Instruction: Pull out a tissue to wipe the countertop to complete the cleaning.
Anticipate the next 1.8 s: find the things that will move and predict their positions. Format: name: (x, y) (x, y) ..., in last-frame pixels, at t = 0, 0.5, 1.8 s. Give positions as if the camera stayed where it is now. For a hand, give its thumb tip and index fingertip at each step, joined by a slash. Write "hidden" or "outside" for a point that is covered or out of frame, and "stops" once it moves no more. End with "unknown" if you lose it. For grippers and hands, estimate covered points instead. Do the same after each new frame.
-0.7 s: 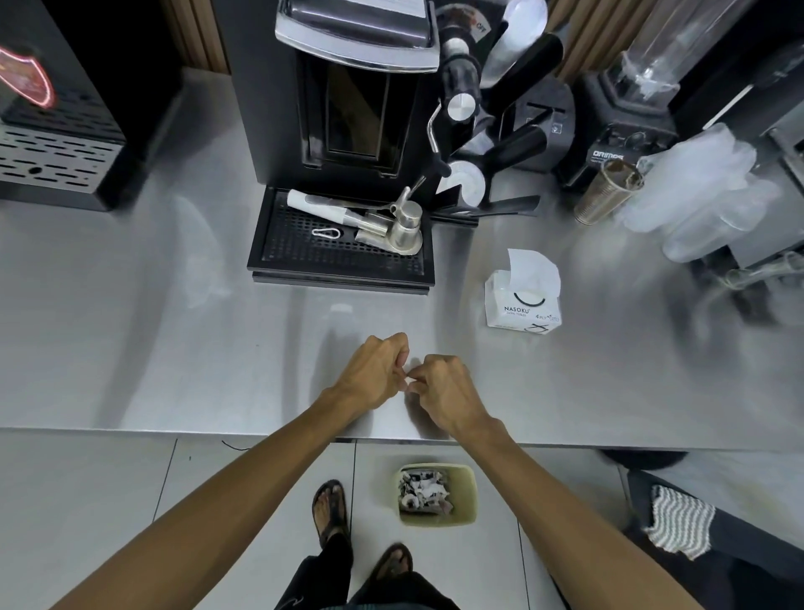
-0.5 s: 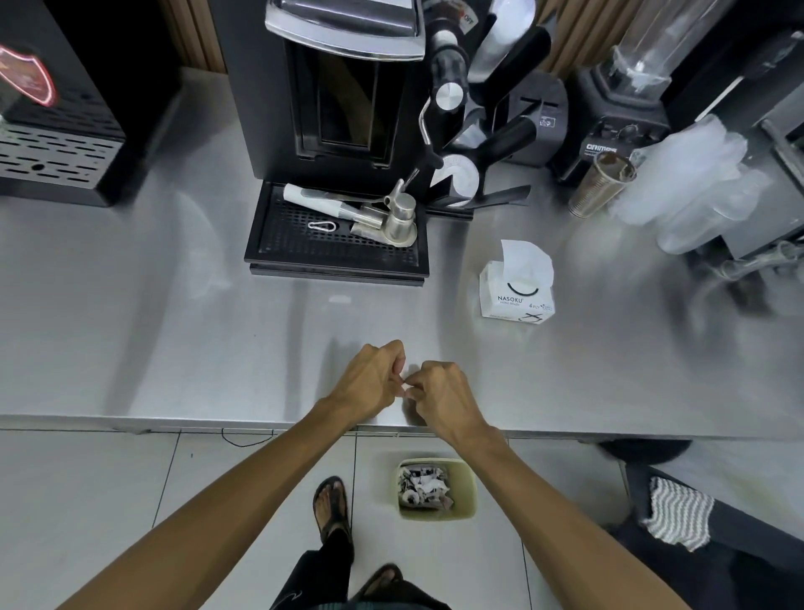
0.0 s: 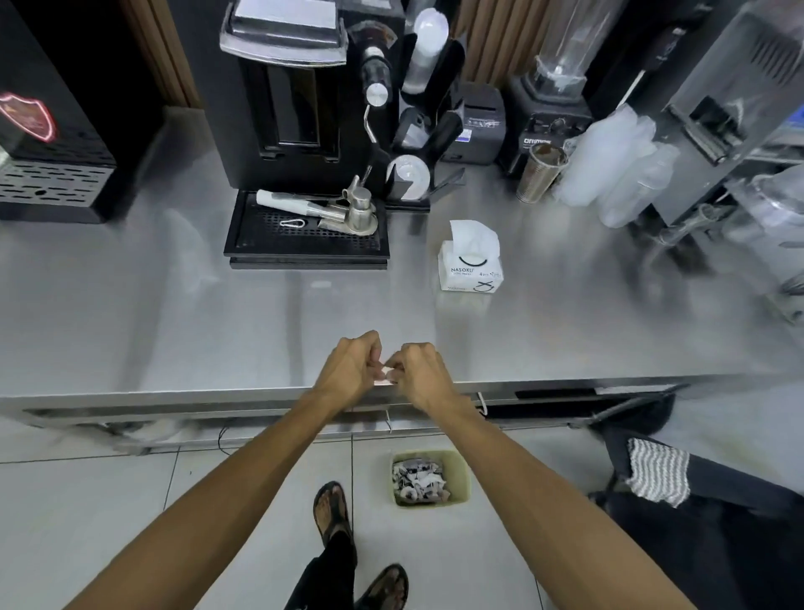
small crumpled white tissue: (384, 372) (446, 394) hidden
left hand: (373, 372)/(373, 364) (427, 404)/(434, 405) (434, 466)/(427, 468)
right hand: (393, 374)/(388, 370) (452, 400)/(446, 391) (443, 470)/(442, 473)

